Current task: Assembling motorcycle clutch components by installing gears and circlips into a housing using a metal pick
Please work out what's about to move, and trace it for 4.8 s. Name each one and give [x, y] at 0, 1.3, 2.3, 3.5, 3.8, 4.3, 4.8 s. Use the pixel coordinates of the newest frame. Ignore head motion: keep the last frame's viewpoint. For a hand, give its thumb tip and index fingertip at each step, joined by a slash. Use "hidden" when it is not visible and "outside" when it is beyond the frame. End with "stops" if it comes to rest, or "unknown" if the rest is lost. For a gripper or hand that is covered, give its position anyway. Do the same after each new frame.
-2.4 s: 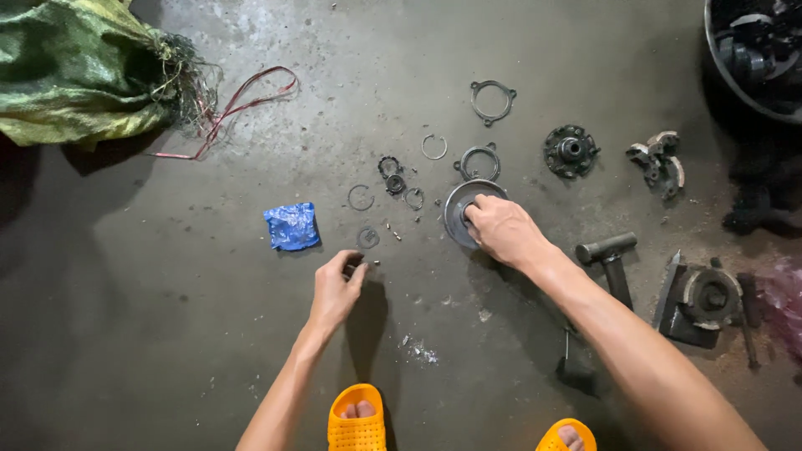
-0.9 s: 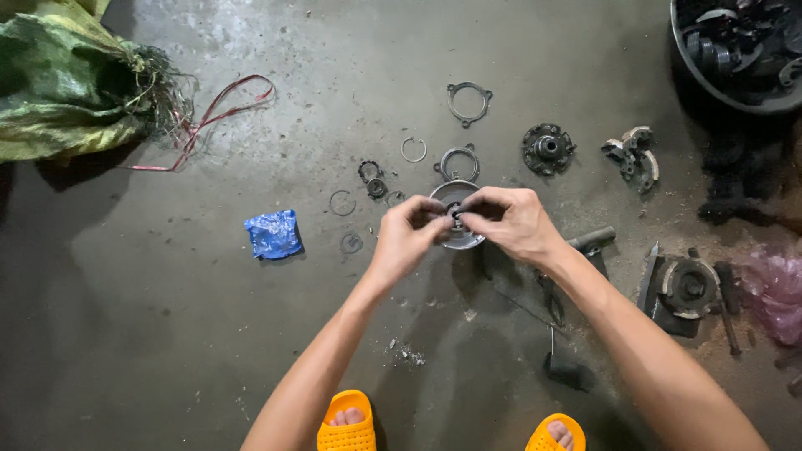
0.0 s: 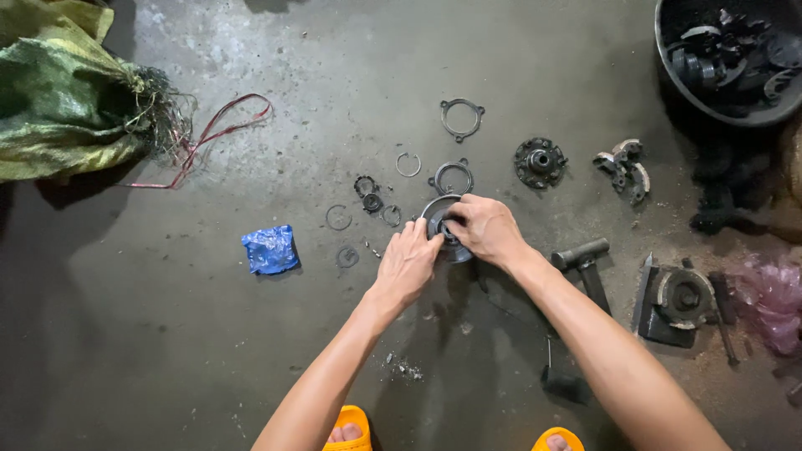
thin metal pick: [511, 314] hidden hidden [522, 330] [523, 257] [526, 181] [517, 173]
left hand: [429, 247]/[437, 241] [400, 258]/[397, 246] [419, 236]/[416, 222] [384, 263]/[379, 253] [467, 309]/[471, 304] [344, 254]/[342, 246] [342, 276]/[335, 271]
right hand: [449, 225]/[450, 219] [443, 216]/[450, 215] [477, 241]/[478, 254] [511, 335]/[518, 322] [512, 270]/[516, 246] [493, 189]/[480, 172] [499, 184]/[491, 182]

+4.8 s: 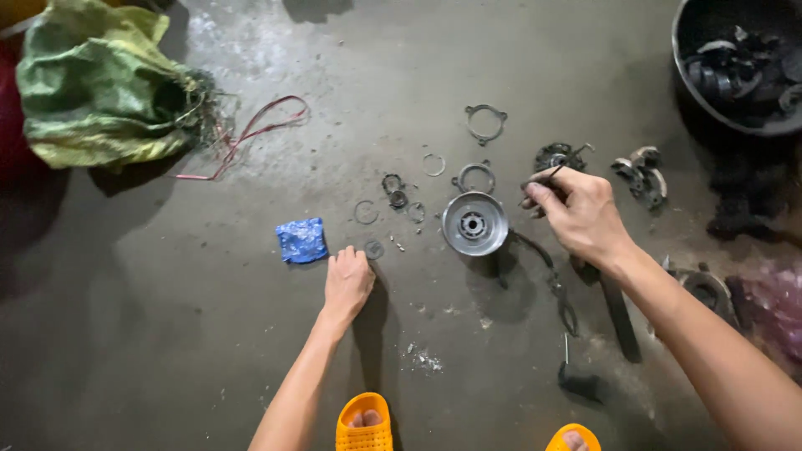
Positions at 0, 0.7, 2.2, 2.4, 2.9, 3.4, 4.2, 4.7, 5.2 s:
round silver clutch housing: [474, 224] [469, 239] [476, 240] [476, 239] [477, 239] [477, 239] [469, 245] stops
thin metal pick: [555, 170] [482, 274] [552, 249] [529, 246] [523, 247] [522, 246] [523, 244] stops
left hand: [369, 271]/[362, 265] [435, 225]/[437, 220] [463, 237]/[464, 229] [462, 237]/[464, 229] [462, 239]/[464, 232] [459, 237]/[465, 226] [455, 245]/[449, 223] stops
right hand: [531, 186]/[524, 184] [476, 256]/[480, 268] [533, 241]/[529, 237] [515, 242]/[514, 235] [504, 244]/[504, 237] [502, 243]/[503, 236] [504, 242]/[503, 239] [500, 240]/[499, 238] [499, 237]/[498, 234]

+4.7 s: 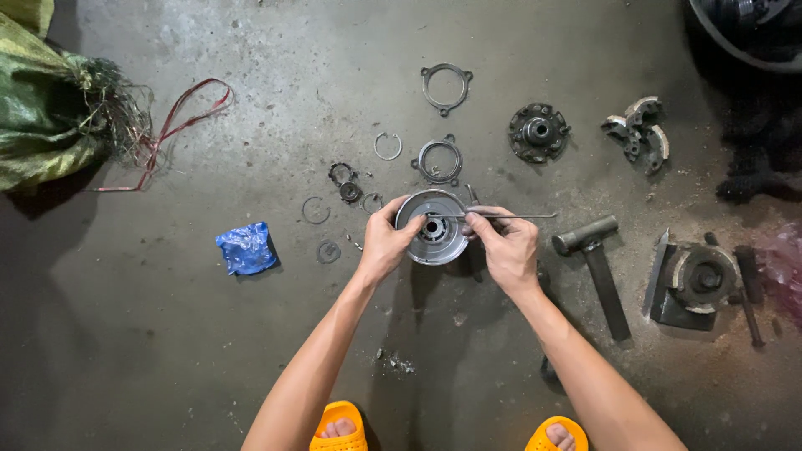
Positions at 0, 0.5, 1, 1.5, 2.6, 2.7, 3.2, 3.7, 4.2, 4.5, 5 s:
round silver clutch housing: [432, 227] [432, 227] [431, 228] [433, 226] [429, 217] [426, 215] [422, 205] stops
thin metal pick: [491, 217] [492, 212] [493, 208] [501, 206] [513, 195] [511, 197] [519, 194] [519, 198] [516, 200] [517, 198] [514, 192]
left hand: [423, 223]/[415, 198] [422, 222]/[414, 198] [427, 221]/[419, 201] [429, 212]/[423, 205] [424, 223]/[416, 219] [423, 224]/[415, 224] [332, 228]/[328, 226] [362, 231]/[361, 233] [367, 207]/[371, 198] [356, 238]/[360, 232] [334, 230]/[324, 226]
right hand: [468, 216]/[467, 213] [467, 212]/[465, 208] [471, 208]/[469, 205] [479, 205]/[478, 203] [487, 195]/[485, 193] [487, 195]/[487, 193] [494, 194]/[494, 189] [491, 198]/[493, 193] [489, 199]/[489, 195] [491, 199]/[491, 193] [497, 182]/[485, 193]

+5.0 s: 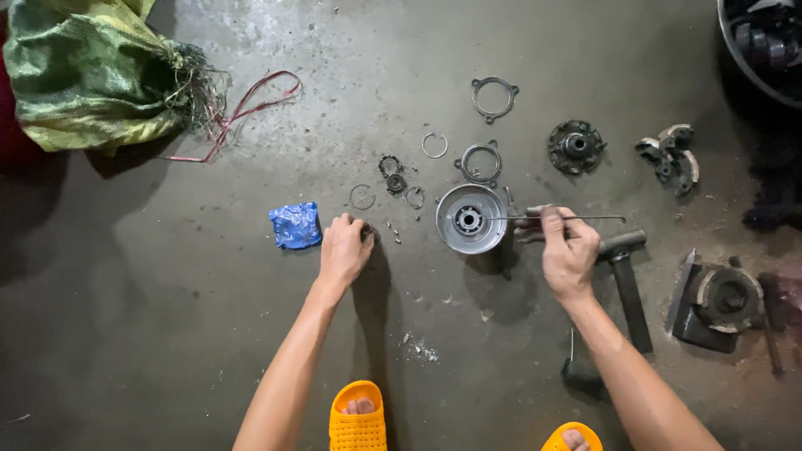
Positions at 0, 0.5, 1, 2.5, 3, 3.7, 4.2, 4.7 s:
thin metal pick: [558, 218] [471, 168] [387, 203] [406, 213] [405, 216] [413, 211] [410, 222] [469, 222]
left hand: [372, 238]/[363, 234] [378, 223]/[372, 215] [369, 223]/[367, 220] [358, 249]/[361, 243] [384, 235]/[384, 229] [359, 230]/[358, 227] [378, 238]/[380, 226] [428, 227]/[435, 217]
right hand: [543, 207]/[530, 216] [473, 171]/[452, 155] [377, 223]/[383, 221] [397, 228]/[401, 224] [398, 234]/[398, 225] [405, 224]/[406, 217] [407, 238]/[403, 224] [500, 198]/[497, 205]

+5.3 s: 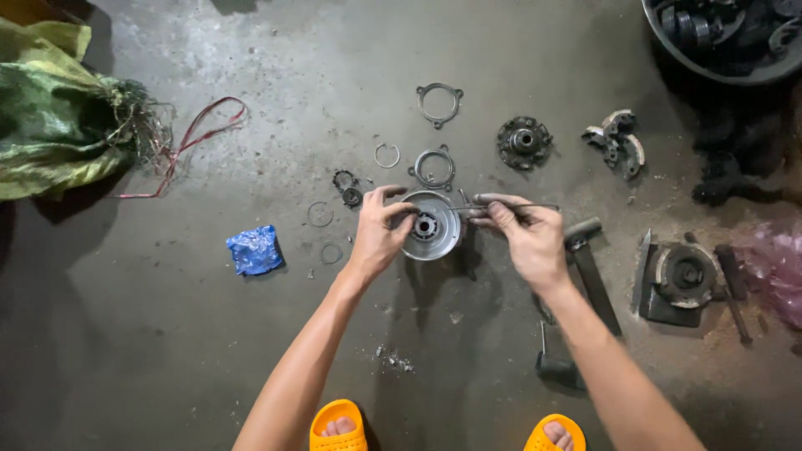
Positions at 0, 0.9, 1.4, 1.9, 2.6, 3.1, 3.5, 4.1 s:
thin metal pick: [496, 207] [480, 223] [476, 223] [481, 221] [481, 220] [476, 218] [488, 210] [476, 211]
right hand: [492, 205]/[484, 197] [467, 223]/[466, 216] [466, 221]/[466, 217] [470, 221]/[473, 219] [470, 221]/[472, 218] [465, 218]/[467, 216] [477, 212]/[479, 209] [467, 211]/[469, 208]

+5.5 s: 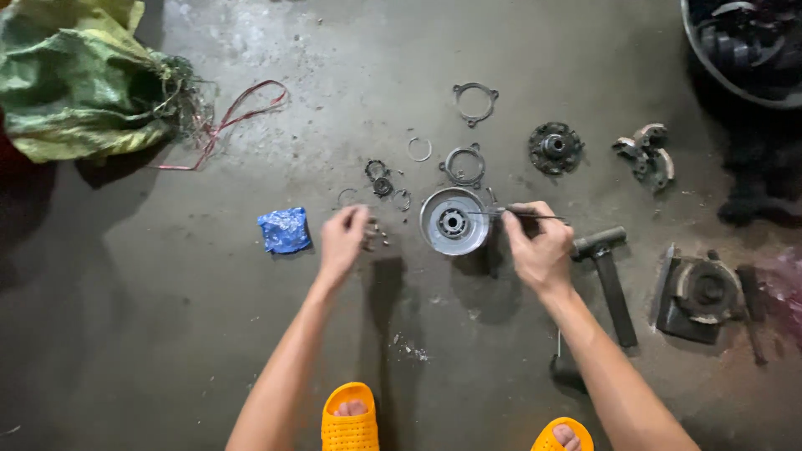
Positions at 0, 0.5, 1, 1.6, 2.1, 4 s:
thin metal pick: [516, 215] [515, 217] [524, 219] [461, 227] [413, 230] [408, 281]
left hand: [371, 216]/[374, 214] [336, 255]/[334, 249] [372, 259]/[368, 253] [369, 233]/[367, 227] [392, 234]/[391, 229] [406, 241]/[416, 239]
right hand: [505, 215]/[507, 213] [503, 215]/[505, 214] [510, 217]/[512, 215] [452, 210]/[448, 220] [400, 234]/[401, 232] unknown

